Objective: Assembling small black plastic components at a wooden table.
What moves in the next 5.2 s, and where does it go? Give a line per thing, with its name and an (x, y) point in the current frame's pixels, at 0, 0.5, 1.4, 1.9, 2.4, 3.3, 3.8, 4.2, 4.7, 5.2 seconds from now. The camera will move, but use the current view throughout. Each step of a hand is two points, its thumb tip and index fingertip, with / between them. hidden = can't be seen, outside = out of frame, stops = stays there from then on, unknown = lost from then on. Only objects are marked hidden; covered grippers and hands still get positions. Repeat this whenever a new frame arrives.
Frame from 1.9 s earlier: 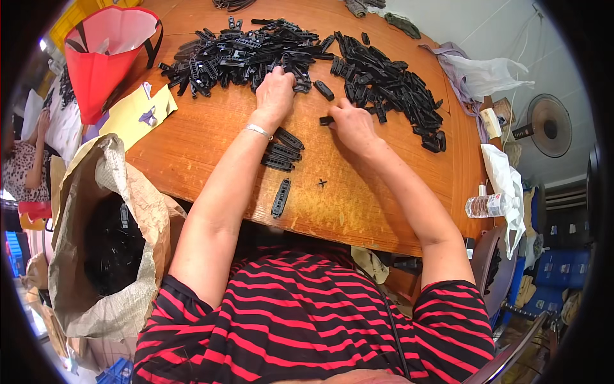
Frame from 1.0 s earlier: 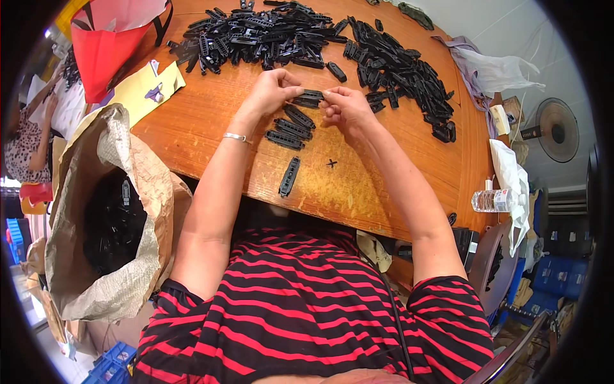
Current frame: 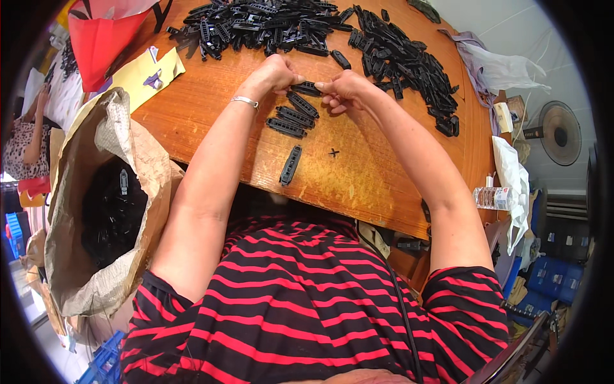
black slotted plastic strip: hidden hidden (265, 52) (271, 57) (299, 59) (307, 83) (306, 89) hidden hidden hidden
black plastic clip base: (342, 60) (342, 60) (313, 66) (306, 86) (306, 86) (307, 86) (306, 93) hidden hidden hidden
bunch of assembled black clips: (294, 115) (294, 115) (294, 115) (294, 115) (294, 115) (294, 115) (294, 115) (296, 118) (298, 123) (178, 196)
left hand: (303, 78)/(291, 77) (297, 82)/(284, 79) (258, 55)/(256, 55) (256, 62)/(262, 65) (297, 59)/(293, 58) (301, 76)/(292, 75) (301, 97)/(286, 79) (291, 153)/(285, 105) (294, 134)/(293, 99) (177, 162)/(153, 98)
right hand: (315, 81)/(323, 92) (313, 93)/(325, 104) (322, 73)/(324, 66) (319, 73)/(323, 74) (315, 63)/(313, 67) (312, 81)/(323, 86) (317, 99)/(326, 96) (314, 128)/(299, 82) (313, 134)/(299, 97) (227, 163)/(154, 98)

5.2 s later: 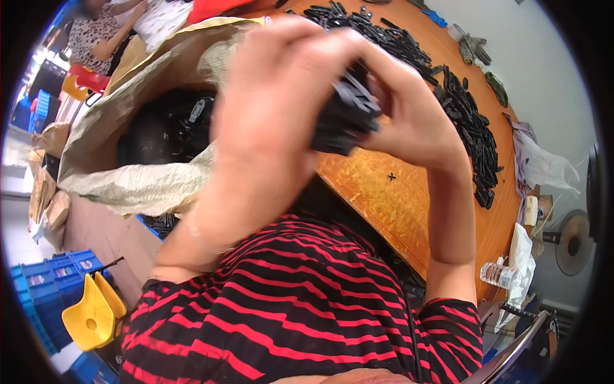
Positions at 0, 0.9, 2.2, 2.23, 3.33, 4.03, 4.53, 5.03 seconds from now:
black slotted plastic strip: hidden hidden (398, 114) (398, 114) (387, 131) (384, 138) (378, 143) (370, 151)
black plastic clip base: hidden hidden (411, 147) (409, 146) (381, 142) (380, 143) (375, 145) (369, 153)
left hand: (305, 103)/(349, 43) (371, 110)/(377, 93) (379, 113)/(382, 107) (379, 113)/(381, 107) (373, 124)/(373, 124) (374, 130)/(366, 126) (368, 135)/(359, 129) (360, 93)/(373, 84)
right hand: (347, 126)/(323, 46) (425, 132)/(424, 129) (412, 152)/(416, 143) (410, 151)/(413, 143) (396, 130)/(396, 130) (389, 139)/(392, 145) (380, 147)/(388, 153) (446, 145)/(449, 141)

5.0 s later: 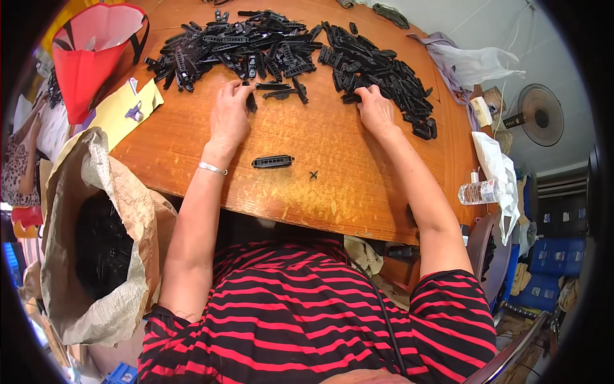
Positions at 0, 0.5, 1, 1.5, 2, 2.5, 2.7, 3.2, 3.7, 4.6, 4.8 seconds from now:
black slotted plastic strip: (250, 99) (254, 111) (276, 113) (285, 124) (284, 127) (280, 145) stops
black plastic clip base: (351, 98) (284, 126) (285, 129) (286, 128) (285, 131) (280, 148) stops
black slotted plastic strip: (280, 94) (280, 94) (280, 94) (280, 94) (280, 94) (280, 94) (280, 93) (288, 99) (274, 104) (289, 109) (289, 114)
black plastic clip base: hidden hidden hidden hidden hidden hidden (345, 100) (323, 102) (286, 120) stops
left hand: (243, 104)/(250, 88) (256, 116)/(246, 107) (288, 98)/(274, 93) (283, 115)/(275, 116) (280, 118)/(266, 120) (274, 132)/(262, 132) (274, 106)/(267, 100) (277, 104)/(271, 101) (271, 115)/(264, 104) (284, 92)/(281, 91) (284, 101)/(280, 100)
right hand: (357, 100)/(359, 95) (290, 132)/(298, 123) (287, 117)/(287, 114) (296, 120)/(303, 123) (290, 123)/(302, 126) (295, 136)/(305, 138) (346, 99)/(344, 96) (331, 108)/(335, 96) (291, 126)/(299, 111) (295, 116)/(290, 108) (299, 110)/(299, 113)

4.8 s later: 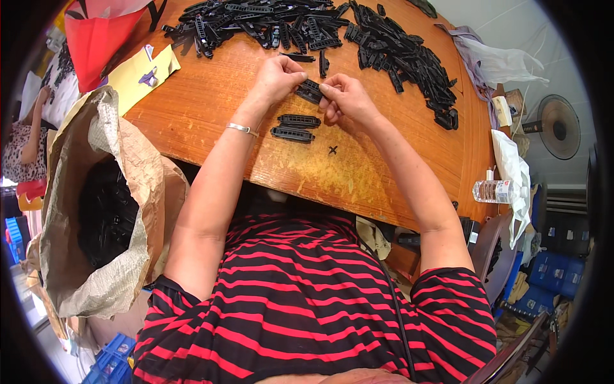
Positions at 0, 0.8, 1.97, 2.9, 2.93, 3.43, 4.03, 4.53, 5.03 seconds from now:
black slotted plastic strip: (310, 87) (307, 94) (307, 111) stops
black plastic clip base: (306, 95) (306, 98) (307, 113) stops
black slotted plastic strip: (299, 58) (299, 58) (301, 68) (310, 87) (310, 87) (312, 87) (312, 103) stops
black plastic clip base: hidden hidden (337, 79) (310, 91) (310, 92) (312, 90) (311, 105) stops
black slotted plastic strip: (323, 63) (323, 63) (323, 63) (323, 63) (323, 63) (323, 63) (326, 63) (311, 57) (333, 60)
black plastic clip base: hidden hidden hidden hidden hidden hidden (394, 80) (317, 79) (325, 82)
left hand: (306, 74)/(300, 74) (300, 84)/(292, 83) (292, 74)/(287, 70) (303, 76)/(297, 77) (302, 77)/(296, 77) (304, 79)/(292, 78) (315, 69)/(307, 63) (303, 66)/(295, 67) (326, 54)/(318, 58)
right hand: (320, 85)/(320, 88) (311, 94)/(321, 101) (347, 84)/(353, 85) (316, 84)/(322, 89) (316, 85)/(322, 90) (312, 86)/(325, 94) (390, 87)/(400, 84) (320, 86)/(326, 76) (341, 66)/(338, 64)

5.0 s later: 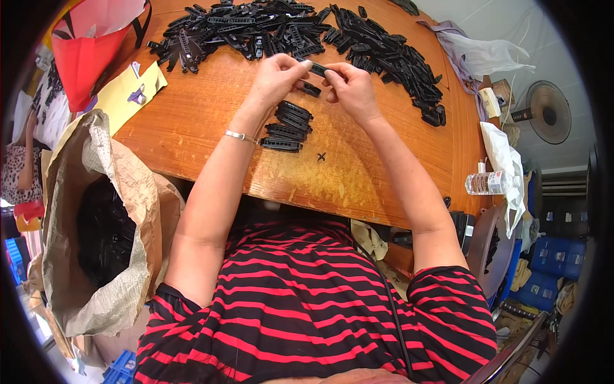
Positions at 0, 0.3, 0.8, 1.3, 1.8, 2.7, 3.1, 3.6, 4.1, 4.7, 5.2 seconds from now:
black slotted plastic strip: (315, 68) (310, 82) (309, 86) (310, 87) (309, 88) (305, 107) stops
black plastic clip base: (310, 89) (310, 89) (307, 90) (310, 91) (309, 91) (305, 109) stops
black slotted plastic strip: hidden hidden hidden hidden hidden (312, 58) (303, 62) (300, 68) (307, 80) stops
black plastic clip base: hidden hidden hidden hidden hidden (348, 64) (311, 82) (307, 87) stops
left hand: (308, 62)/(300, 65) (303, 68)/(300, 68) (303, 75)/(295, 76) (306, 77)/(298, 77) (306, 80)/(296, 78) (301, 64)/(296, 56) (293, 67)/(289, 62) (292, 73)/(287, 64) (298, 74)/(295, 69) (299, 78)/(291, 77) (300, 77)/(294, 70)
right hand: (324, 72)/(321, 70) (321, 84)/(319, 85) (316, 83)/(320, 88) (317, 87)/(323, 91) (315, 89)/(327, 93) (347, 69)/(358, 67) (316, 86)/(322, 79) (316, 77)/(317, 68) (316, 76)/(318, 80) (314, 80)/(320, 84) (309, 82)/(321, 91)

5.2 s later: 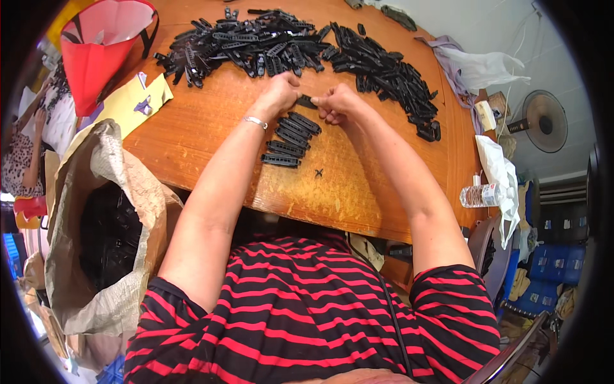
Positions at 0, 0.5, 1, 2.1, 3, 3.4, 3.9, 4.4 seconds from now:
black slotted plastic strip: (306, 100) (306, 91) (307, 97) (303, 100) (231, 55) hidden hidden hidden
black plastic clip base: (306, 103) (306, 94) (308, 101) (303, 103) (232, 62) hidden hidden hidden
bunch of assembled black clips: (292, 139) (292, 139) (292, 139) (295, 133) (212, 157) hidden hidden hidden
left hand: (301, 94)/(296, 87) (304, 99)/(297, 94) (302, 105)/(296, 97) (295, 159)/(294, 105) (235, 175)/(193, 95) (99, 276)/(64, 255) (243, 95)/(236, 78) (187, 44)/(173, 47)
right hand: (310, 99)/(322, 108) (318, 93)/(324, 90) (315, 103)/(319, 95) (308, 108)/(310, 110) (243, 84)/(236, 69) (97, 197)/(86, 176) (312, 107)/(308, 108) (348, 126)/(345, 126)

